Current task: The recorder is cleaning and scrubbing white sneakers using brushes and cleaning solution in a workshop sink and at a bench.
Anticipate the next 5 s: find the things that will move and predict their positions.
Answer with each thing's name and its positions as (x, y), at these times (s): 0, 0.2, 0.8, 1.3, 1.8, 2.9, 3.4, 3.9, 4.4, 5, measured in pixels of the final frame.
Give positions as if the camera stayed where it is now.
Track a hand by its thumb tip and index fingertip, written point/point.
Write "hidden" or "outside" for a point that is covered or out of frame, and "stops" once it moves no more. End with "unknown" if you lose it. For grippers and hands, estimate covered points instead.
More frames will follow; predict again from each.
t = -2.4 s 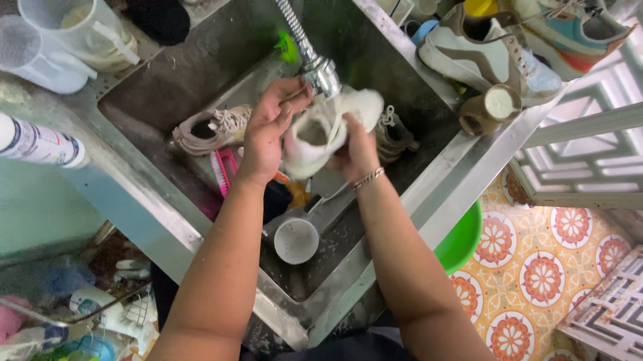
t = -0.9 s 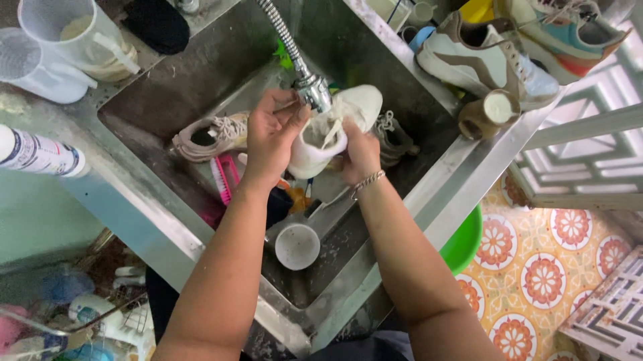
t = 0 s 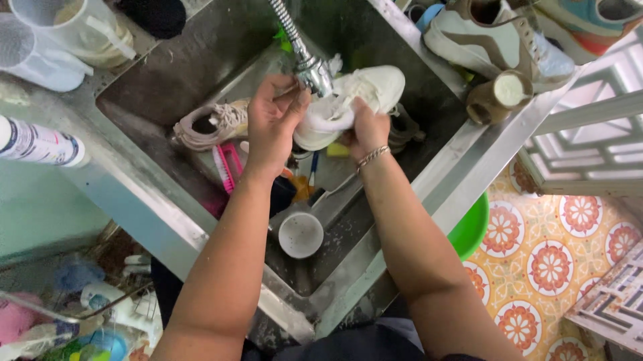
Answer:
white sneaker: (350, 103) (343, 107) (371, 77) (398, 64) (408, 63) (426, 69) (376, 81) (352, 92) (338, 102) (335, 105)
left hand: (307, 99)/(298, 90) (306, 97)/(298, 86) (301, 95)/(296, 84) (298, 93)/(296, 81) (300, 93)/(298, 83) (303, 94)/(302, 82) (315, 102)/(310, 74) (301, 128)/(304, 77) (300, 122)/(305, 72) (302, 99)/(306, 73)
right hand: (357, 99)/(351, 104) (351, 104)/(350, 103) (366, 85)/(386, 83) (381, 79)/(420, 67) (380, 85)/(436, 68) (411, 77)/(440, 69) (371, 90)/(388, 75) (348, 95)/(354, 90) (335, 112)/(347, 90) (335, 116)/(343, 88)

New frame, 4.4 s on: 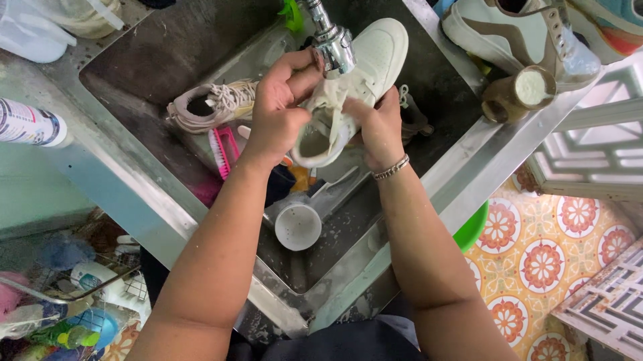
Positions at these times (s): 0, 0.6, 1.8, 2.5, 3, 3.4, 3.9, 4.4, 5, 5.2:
white sneaker: (352, 90) (348, 93) (383, 84) (383, 89) (399, 97) (410, 88) (353, 181) outside outside (519, 334)
flexible chrome faucet sprayer: (333, 45) (334, 45) (321, 45) (314, 54) (306, 72) stops
left hand: (310, 109)/(320, 55) (315, 85)/(322, 56) (313, 82)/(314, 45) (314, 92)/(302, 62) (326, 98)/(326, 80) (332, 107)/(335, 106) (287, 119)/(293, 111) (281, 218)/(279, 187) outside outside
right hand: (348, 101)/(362, 78) (347, 106)/(359, 76) (364, 86)/(369, 79) (362, 95)/(372, 87) (377, 95)/(385, 90) (367, 103)/(408, 89) (310, 242)/(353, 167) (498, 316)/(457, 272) (443, 263)/(431, 252) (439, 258)/(427, 248)

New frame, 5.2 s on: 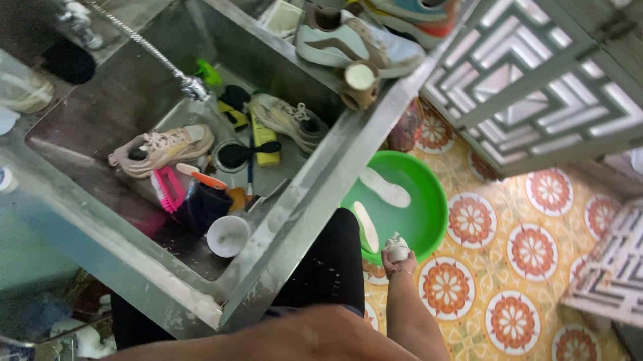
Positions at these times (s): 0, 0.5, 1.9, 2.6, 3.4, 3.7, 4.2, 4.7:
white sneaker: (397, 248) (350, 157) hidden hidden hidden hidden hidden hidden
cream, teal and orange sneaker: (407, 16) (407, 16) hidden (208, 282) (222, 279) (216, 285) (194, 273) (187, 191)
left hand: outside (304, 230)/(321, 225) (232, 186)/(229, 166) (180, 342)/(178, 262) (169, 335)/(153, 334) (170, 334)/(187, 310) (143, 302)/(168, 272) (158, 200)/(176, 178)
right hand: (413, 250)/(401, 244) (371, 234)/(373, 230) unknown

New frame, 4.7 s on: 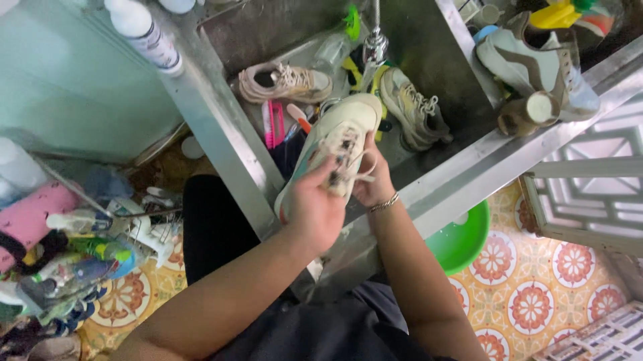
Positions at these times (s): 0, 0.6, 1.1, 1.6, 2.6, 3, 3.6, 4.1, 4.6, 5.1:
cream, teal and orange sneaker: (334, 155) (349, 116) (359, 112) (380, 119) (309, 104) (307, 97) (257, 138) (192, 167) (231, 164) (264, 173)
small clear measuring cup: (177, 5) (177, 5) (177, 5) (177, 5) (177, 5) (177, 5) (177, 5) outside (314, 102) (325, 264)
blue and white toothbrush: hidden hidden hidden hidden hidden hidden (280, 60) (205, 3) (345, 135) (347, 300)
left hand: (327, 159)/(337, 142) (318, 76)/(313, 64) outside unknown
right hand: (367, 134)/(338, 133) (375, 82)/(364, 92) (384, 86)/(375, 92) (408, 96)/(396, 100) (323, 133)/(323, 116) (321, 127)/(315, 111) (295, 122)/(274, 97) (182, 3)/outside (326, 132)/(321, 119) (338, 300)/(329, 291)

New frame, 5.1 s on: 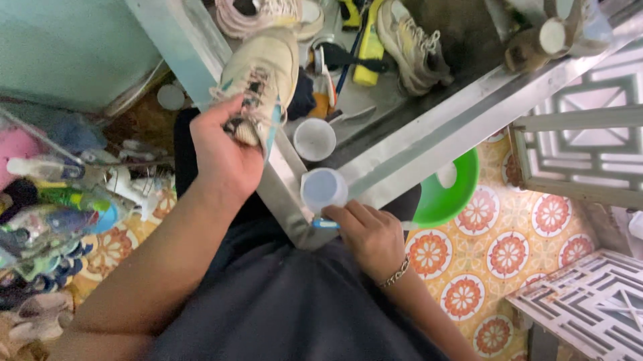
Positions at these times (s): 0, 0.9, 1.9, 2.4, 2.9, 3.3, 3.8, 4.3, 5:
cream, teal and orange sneaker: (256, 88) (259, 99) (256, 98) (272, 110) (283, 121) (268, 124) (260, 124) (277, 128) (254, 136)
small clear measuring cup: (323, 191) (333, 200) stops
blue and white toothbrush: (347, 224) (432, 241) (351, 215) (347, 215) (369, 207) stops
left hand: (235, 94)/(245, 75) (245, 96)/(250, 73) (240, 99)/(246, 76) (249, 104)/(266, 78) (271, 123)/(279, 115) (283, 112)/(293, 107) (249, 120)/(255, 104) (245, 100)/(261, 98) (217, 143)/(247, 129)
right hand: (338, 222)/(329, 212) (447, 246)/(427, 229) (346, 213)/(350, 207) (342, 226)/(342, 213) (382, 231)/(400, 200) (410, 222)/(414, 212) (389, 253)/(389, 259) (384, 234)/(393, 225) (411, 226)/(416, 208)

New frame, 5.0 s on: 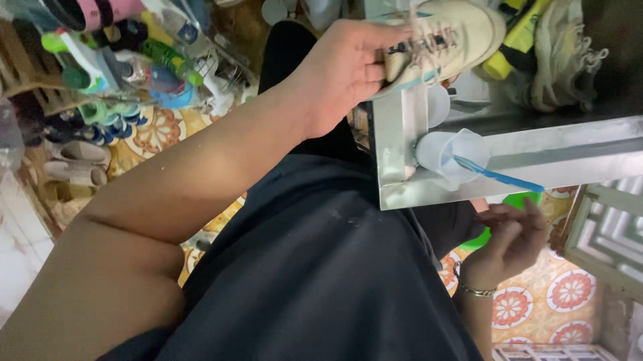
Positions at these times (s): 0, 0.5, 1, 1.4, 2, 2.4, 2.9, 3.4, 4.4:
cream, teal and orange sneaker: (427, 45) (407, 55) (401, 60) (403, 77) (444, 94) (455, 99) (447, 105) (458, 108) (426, 71)
blue and white toothbrush: (490, 174) (471, 181) (461, 178) (492, 185) (558, 136) (551, 146) (569, 160) (553, 154) (560, 191)
left hand: (396, 32)/(414, 39) (411, 36)/(419, 41) (396, 40)/(410, 39) (400, 93)/(411, 71) (449, 142)/(457, 137) (456, 149)/(471, 141) (446, 150)/(458, 135) (446, 143)/(463, 125) (397, 87)/(410, 66)
right hand: (511, 218)/(522, 204) (487, 180)/(510, 187) (461, 177)/(471, 177) (529, 196)/(528, 197) (598, 158)/(612, 169) (597, 169)/(617, 189) (611, 181)/(627, 200) (602, 177)/(617, 198) (594, 215)/(610, 238)

